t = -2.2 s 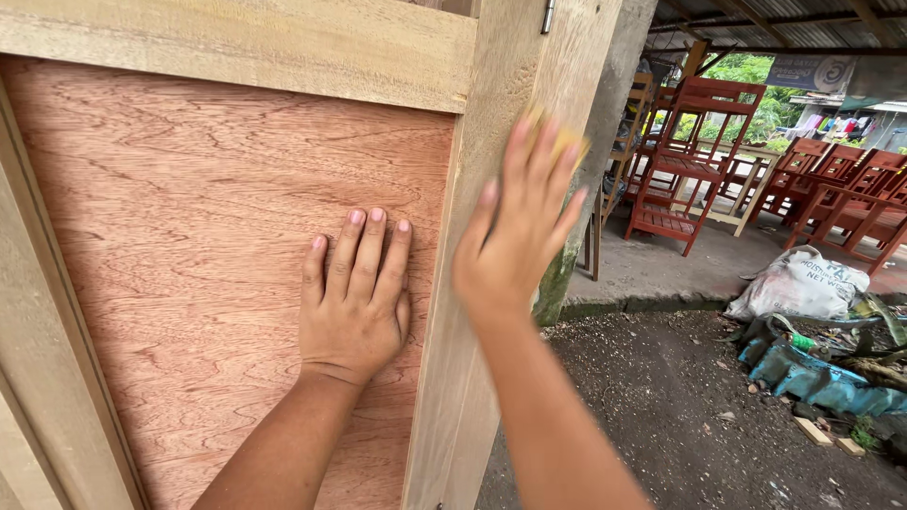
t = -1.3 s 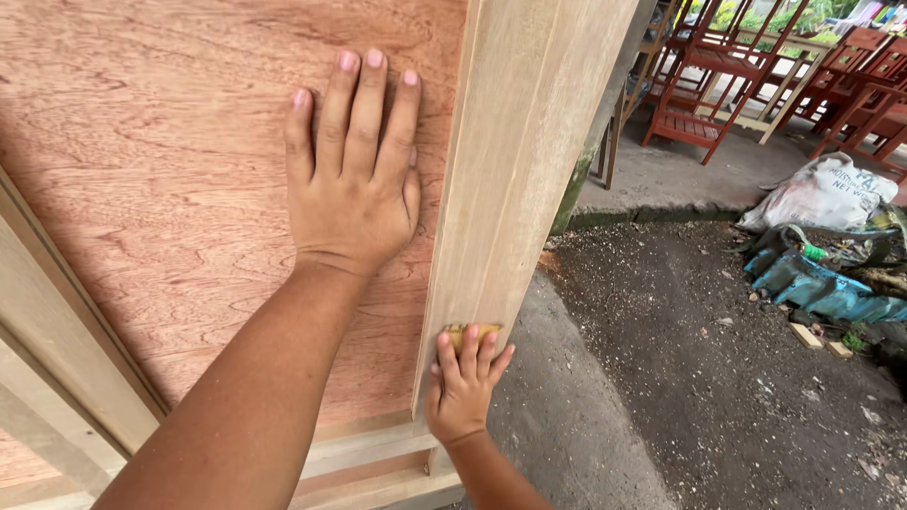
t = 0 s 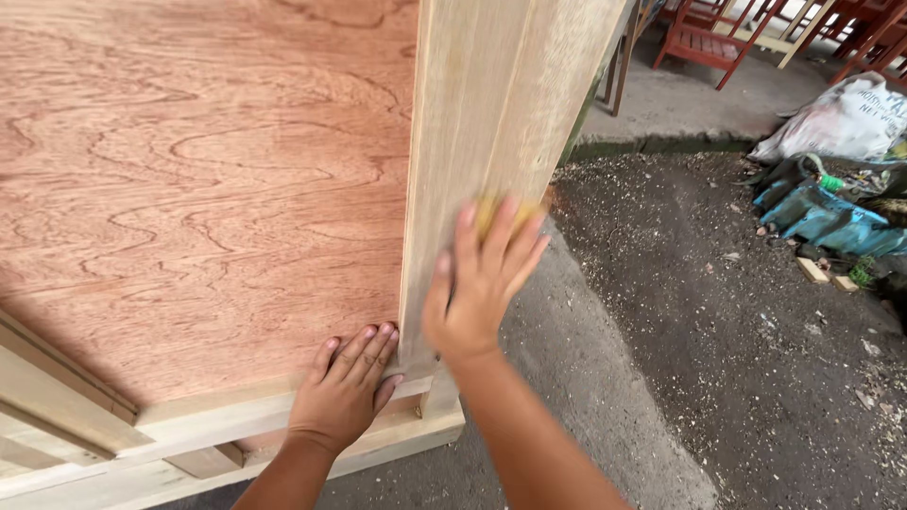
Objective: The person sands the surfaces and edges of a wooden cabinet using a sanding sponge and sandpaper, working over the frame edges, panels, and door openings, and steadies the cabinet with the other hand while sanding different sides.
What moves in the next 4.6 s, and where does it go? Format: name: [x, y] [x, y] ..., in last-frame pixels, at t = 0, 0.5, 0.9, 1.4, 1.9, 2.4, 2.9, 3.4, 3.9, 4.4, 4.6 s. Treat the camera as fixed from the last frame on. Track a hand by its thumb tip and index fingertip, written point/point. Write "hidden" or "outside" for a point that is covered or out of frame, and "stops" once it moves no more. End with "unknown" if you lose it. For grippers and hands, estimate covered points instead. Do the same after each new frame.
folded yellow sandpaper: [502, 218] [490, 238] [470, 322] [486, 299] [489, 319] [490, 331] [508, 312] [529, 291] [535, 240] [542, 181] outside
left hand: [396, 378]/[388, 332] [395, 379]/[391, 334] [395, 379]/[390, 334] [393, 384]/[387, 339] [395, 385]/[391, 339] [396, 381]/[390, 336] [397, 381]/[392, 335] [397, 382]/[391, 336] [398, 381]/[392, 336] [386, 361]/[393, 328] [377, 324]/[388, 282]
right hand: [451, 266]/[469, 220] [440, 282]/[449, 240] [427, 343]/[432, 309] [453, 319]/[473, 279] [476, 308]/[495, 280] [482, 319]/[499, 292] [488, 348]/[493, 324] [551, 313]/[540, 280] [523, 271]/[502, 276] [549, 191]/[524, 202] [526, 119]/[548, 75]

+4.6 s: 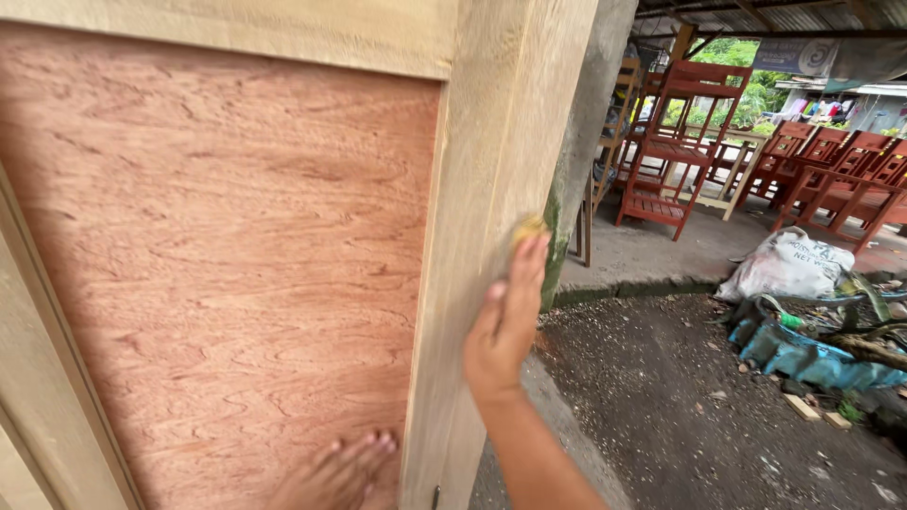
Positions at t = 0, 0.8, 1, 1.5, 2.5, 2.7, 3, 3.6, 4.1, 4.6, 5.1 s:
folded yellow sandpaper: [529, 234] [440, 278] [462, 135] [464, 129] [526, 134] [495, 242] [513, 198] [507, 230] [459, 158] [530, 13] outside
left hand: [380, 480]/[392, 437] [384, 330]/[383, 279] [386, 330]/[384, 278] [383, 331]/[382, 279] [379, 326]/[380, 274] [380, 326]/[381, 273] [377, 327]/[378, 276] [373, 331]/[372, 278] [334, 36]/[306, 75] [340, 136]/[322, 166] outside
right hand: [495, 308]/[507, 280] [408, 316]/[402, 264] [432, 210]/[429, 155] [433, 208]/[434, 155] [481, 200]/[497, 146] [465, 274]/[474, 221] [477, 253]/[486, 204] [466, 270]/[480, 218] [418, 213]/[428, 151] [486, 97]/[511, 8] outside

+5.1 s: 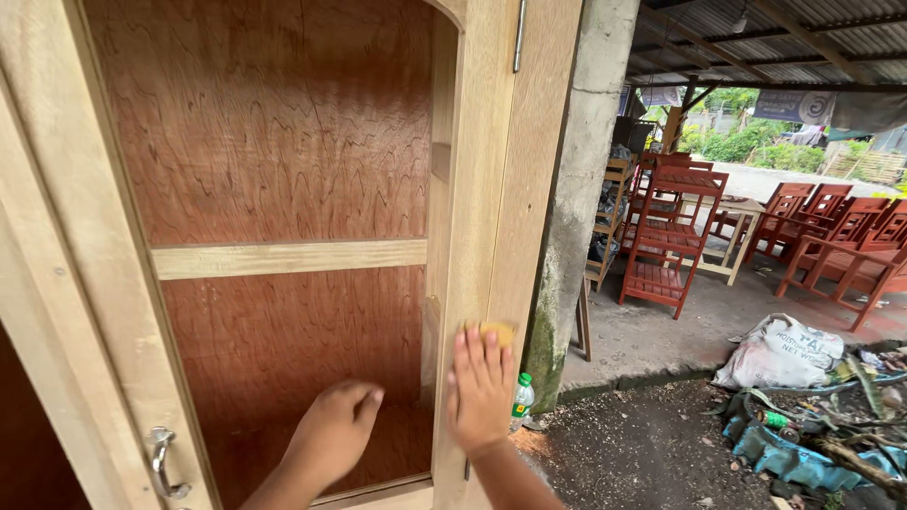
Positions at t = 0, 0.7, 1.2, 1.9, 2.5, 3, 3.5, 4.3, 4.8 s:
folded yellow sandpaper: [489, 339] [498, 227] [532, 36] [542, 39] outside hidden hidden [537, 27] [508, 1]
left hand: [376, 394]/[374, 390] [434, 102]/[439, 131] [420, 116]/[417, 148] [443, 120]/[438, 155] [453, 120]/[449, 159] [455, 121]/[449, 157] [456, 124]/[450, 158] [394, 110]/[387, 137] [495, 13]/[469, 18]
right hand: [456, 374]/[463, 332] [471, 271]/[467, 224] [491, 102]/[508, 24] [511, 80]/[523, 5] outside unknown

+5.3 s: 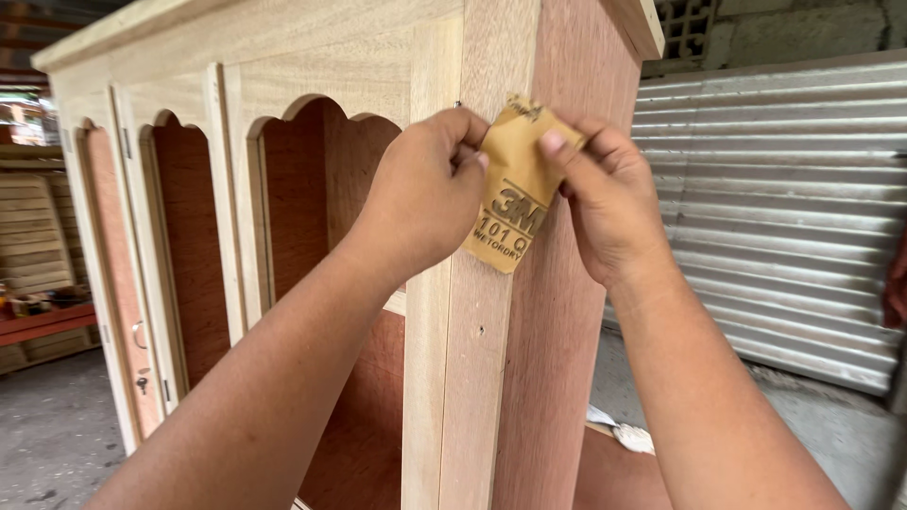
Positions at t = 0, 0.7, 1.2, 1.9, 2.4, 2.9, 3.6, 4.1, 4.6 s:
folded yellow sandpaper: [517, 184] [416, 47] [440, 56] [434, 359] [424, 401] [417, 350] [406, 282] outside [416, 224]
left hand: [472, 159]/[489, 152] [442, 59]/outside [463, 59]/outside [434, 372]/[390, 323] [419, 383]/[360, 359] [401, 19]/[370, 30] [411, 273]/[348, 232] outside outside
right hand: [554, 133]/[560, 117] [488, 145]/[493, 83] [470, 168]/[478, 99] [464, 176]/[478, 110] [468, 201]/[477, 132] [469, 207]/[476, 140] [463, 204]/[472, 136] [466, 213]/[475, 145] [469, 206]/[478, 138]

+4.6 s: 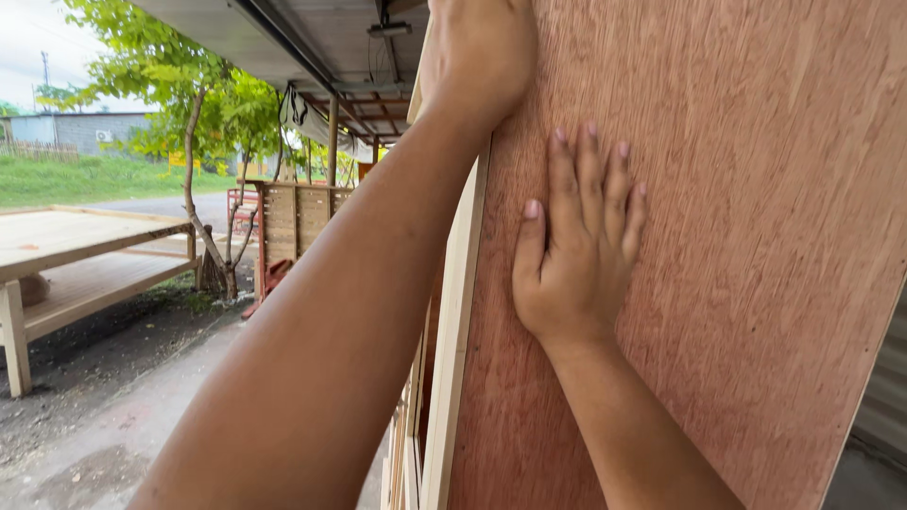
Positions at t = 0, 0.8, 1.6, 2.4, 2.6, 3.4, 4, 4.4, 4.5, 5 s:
folded yellow sandpaper: [482, 212] [451, 496] outside [486, 331] [491, 296] [510, 211] [468, 479] [477, 450] [488, 447] outside
left hand: outside/[487, 14] [445, 488]/[420, 425] outside/[428, 484] [481, 334]/[450, 285] [482, 313]/[450, 266] [498, 230]/[463, 198] [462, 471]/[447, 422] [470, 408]/[475, 411] [483, 405]/[488, 407] [486, 371]/[488, 347]
right hand: [538, 202]/[563, 131] [509, 345]/[521, 282] [523, 379]/[526, 316] [518, 385]/[524, 323] [520, 381]/[528, 319] [522, 384]/[528, 324] [479, 432]/[516, 385] outside/[494, 432] outside/[490, 438] outside/[521, 493]

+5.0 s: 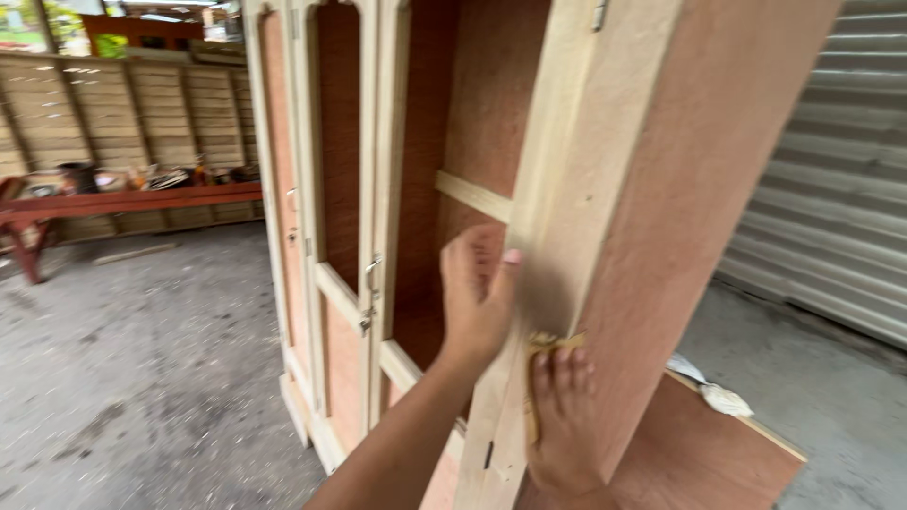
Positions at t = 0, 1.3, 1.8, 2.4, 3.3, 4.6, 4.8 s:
folded yellow sandpaper: [554, 371] [677, 135] [693, 64] outside outside outside outside
left hand: [516, 256]/[501, 235] [570, 234]/[593, 266] [616, 114]/[634, 152] [617, 112]/[630, 152] [641, 125]/[643, 168] [649, 139]/[655, 166] [588, 134]/[632, 162]
right hand: [532, 392]/[546, 344] [642, 170]/[653, 90] [662, 117]/[664, 24] [714, 52]/outside outside outside [695, 22]/outside

